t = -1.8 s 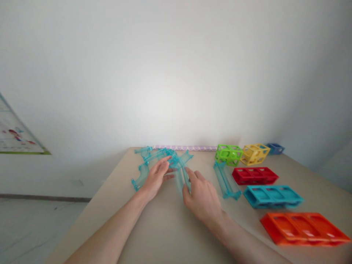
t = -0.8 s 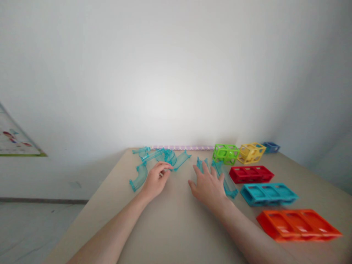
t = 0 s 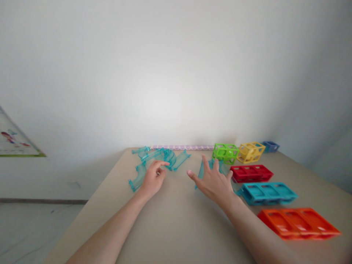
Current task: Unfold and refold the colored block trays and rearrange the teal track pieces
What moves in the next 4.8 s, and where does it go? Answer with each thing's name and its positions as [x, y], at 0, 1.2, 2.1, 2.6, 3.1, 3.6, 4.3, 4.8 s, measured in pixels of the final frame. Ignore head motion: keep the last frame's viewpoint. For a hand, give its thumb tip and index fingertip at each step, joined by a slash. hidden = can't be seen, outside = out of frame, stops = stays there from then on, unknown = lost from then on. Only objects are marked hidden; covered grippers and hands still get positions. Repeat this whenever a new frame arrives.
straight teal track: [180, 161] [180, 161] [177, 162] [162, 167] [176, 160] [174, 167] [176, 167] [180, 164]
straight teal track: [153, 155] [153, 155] [153, 155] [153, 155] [154, 157] [149, 149] [157, 155] [169, 165]
left hand: [164, 171]/[169, 165] [165, 171]/[170, 166] [160, 172]/[165, 161] [165, 171]/[167, 167] [146, 163]/[148, 156] [144, 157]/[144, 158] [159, 165]/[159, 166] [172, 178]/[171, 183]
right hand: [190, 170]/[206, 155] [199, 171]/[201, 163] [171, 177]/[167, 168] [176, 171]/[171, 169] [185, 169]/[181, 158] [178, 171]/[173, 169] [179, 167]/[176, 166] [183, 164]/[180, 164]

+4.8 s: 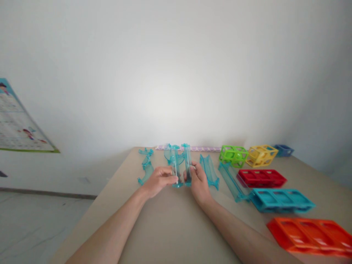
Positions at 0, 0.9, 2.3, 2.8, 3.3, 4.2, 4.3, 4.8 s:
straight teal track: [187, 165] [195, 194] [235, 211] stops
straight teal track: [176, 166] [187, 195] [236, 222] stops
curved teal track: hidden [177, 161] [177, 163] [175, 157] [162, 147] [179, 175] [179, 176] [177, 183]
curved teal track: hidden [169, 155] [169, 155] [169, 155] [169, 155] [162, 163] [161, 162] [166, 168]
curved teal track: hidden hidden hidden [173, 157] [160, 146] [172, 189] [172, 192] [170, 202]
left hand: [178, 179]/[177, 184] [175, 192]/[180, 193] [171, 170]/[175, 164] [169, 165]/[169, 165] [160, 159]/[158, 162] [163, 165]/[163, 154] [163, 165]/[164, 154] [168, 172]/[172, 163]
right hand: [190, 165]/[187, 165] [193, 204]/[171, 182] [176, 206]/[165, 206] [176, 201]/[169, 190] [172, 186]/[174, 176] [178, 178]/[175, 183] [178, 179]/[175, 185] [176, 181]/[174, 187]

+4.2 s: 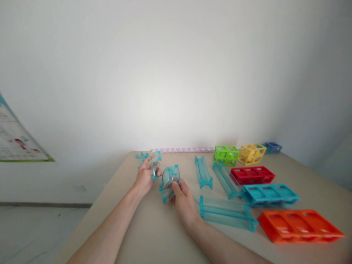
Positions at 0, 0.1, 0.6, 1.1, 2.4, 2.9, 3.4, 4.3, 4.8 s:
curved teal track: [172, 176] [172, 177] [170, 184] [175, 187] [167, 175] [165, 166] [183, 162] [179, 164] [179, 164]
curved teal track: [155, 165] [153, 165] [159, 170] [168, 184] [161, 177] [164, 164] [182, 160] [180, 162] [180, 162]
curved teal track: [167, 191] [167, 193] [165, 203] [171, 203] [165, 181] [160, 179] [163, 180] [160, 181] [162, 187]
curved teal track: [142, 178] [142, 178] [142, 178] [142, 178] [142, 178] [142, 178] [142, 178] [142, 183] [137, 189]
left hand: [158, 168]/[157, 157] [158, 168]/[159, 157] [163, 174]/[166, 165] [170, 184]/[174, 170] [159, 159]/[163, 164] [159, 159]/[158, 152] [179, 159]/[179, 153] [147, 172]/[142, 166] [143, 174]/[143, 167]
right hand: [172, 180]/[170, 185] [172, 180]/[170, 186] [170, 182]/[169, 189] [178, 175]/[173, 187] [166, 190]/[172, 172] [168, 201]/[164, 181] [169, 207]/[157, 194] [165, 203]/[158, 190] [169, 199]/[168, 196]

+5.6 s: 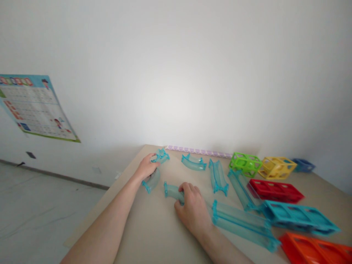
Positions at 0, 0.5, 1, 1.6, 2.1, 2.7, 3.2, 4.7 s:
curved teal track: [174, 192] [173, 193] [178, 182] [181, 190] [181, 187] [183, 191] [191, 187] [185, 174]
curved teal track: [152, 180] [147, 178] [151, 188] [170, 190] [173, 180] [176, 174] [184, 184] [179, 169]
left hand: [161, 163]/[156, 155] [158, 159]/[155, 169] [163, 166]/[158, 162] [174, 175]/[175, 172] [175, 170]/[173, 164] [179, 175]/[179, 166] [179, 180]/[186, 184] [173, 165]/[172, 164]
right hand: [182, 201]/[179, 194] [183, 200]/[179, 183] [179, 191]/[181, 193] [176, 192]/[178, 189] [182, 179]/[182, 190] [182, 180]/[187, 194] [196, 173]/[190, 180] unknown

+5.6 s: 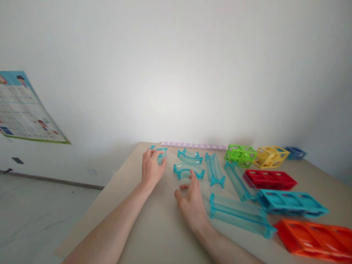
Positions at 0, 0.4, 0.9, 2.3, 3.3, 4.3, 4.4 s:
curved teal track: [162, 156] [163, 157] [159, 163] [161, 170] [165, 199] [170, 172] [171, 172]
curved teal track: [155, 150] [155, 151] [147, 157] [151, 157] [153, 173] [160, 161] [166, 163]
left hand: [165, 159]/[164, 154] [161, 163]/[162, 152] [161, 168]/[160, 155] [143, 149]/[145, 147] [150, 156]/[160, 156] [156, 150]/[162, 146] [163, 155]/[168, 151]
right hand: [180, 191]/[189, 172] [179, 194]/[179, 177] [178, 193]/[177, 175] [168, 204]/[162, 185] [165, 216]/[156, 196] [183, 176]/[179, 181] [184, 174]/[180, 181]

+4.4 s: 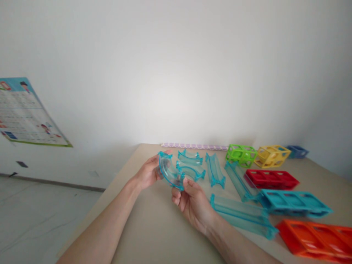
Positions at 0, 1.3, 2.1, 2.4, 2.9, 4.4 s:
curved teal track: [170, 174] [170, 177] [173, 185] [178, 191] [182, 192] [196, 200]
curved teal track: [165, 165] [165, 172] [170, 181] [176, 188] [181, 189] [195, 196]
purple and white snake puzzle stick: [194, 146] [194, 146] [194, 146] [194, 146] [194, 146] [183, 138]
left hand: [163, 157]/[168, 152] [170, 164]/[169, 161] [165, 163]/[172, 164] [173, 191]/[181, 181] [167, 164]/[170, 164] [145, 151]/[148, 154]
right hand: [183, 176]/[179, 182] [169, 188]/[173, 187] [176, 191]/[174, 178] [182, 199]/[176, 179] [178, 200]/[173, 185] [161, 228]/[152, 224]

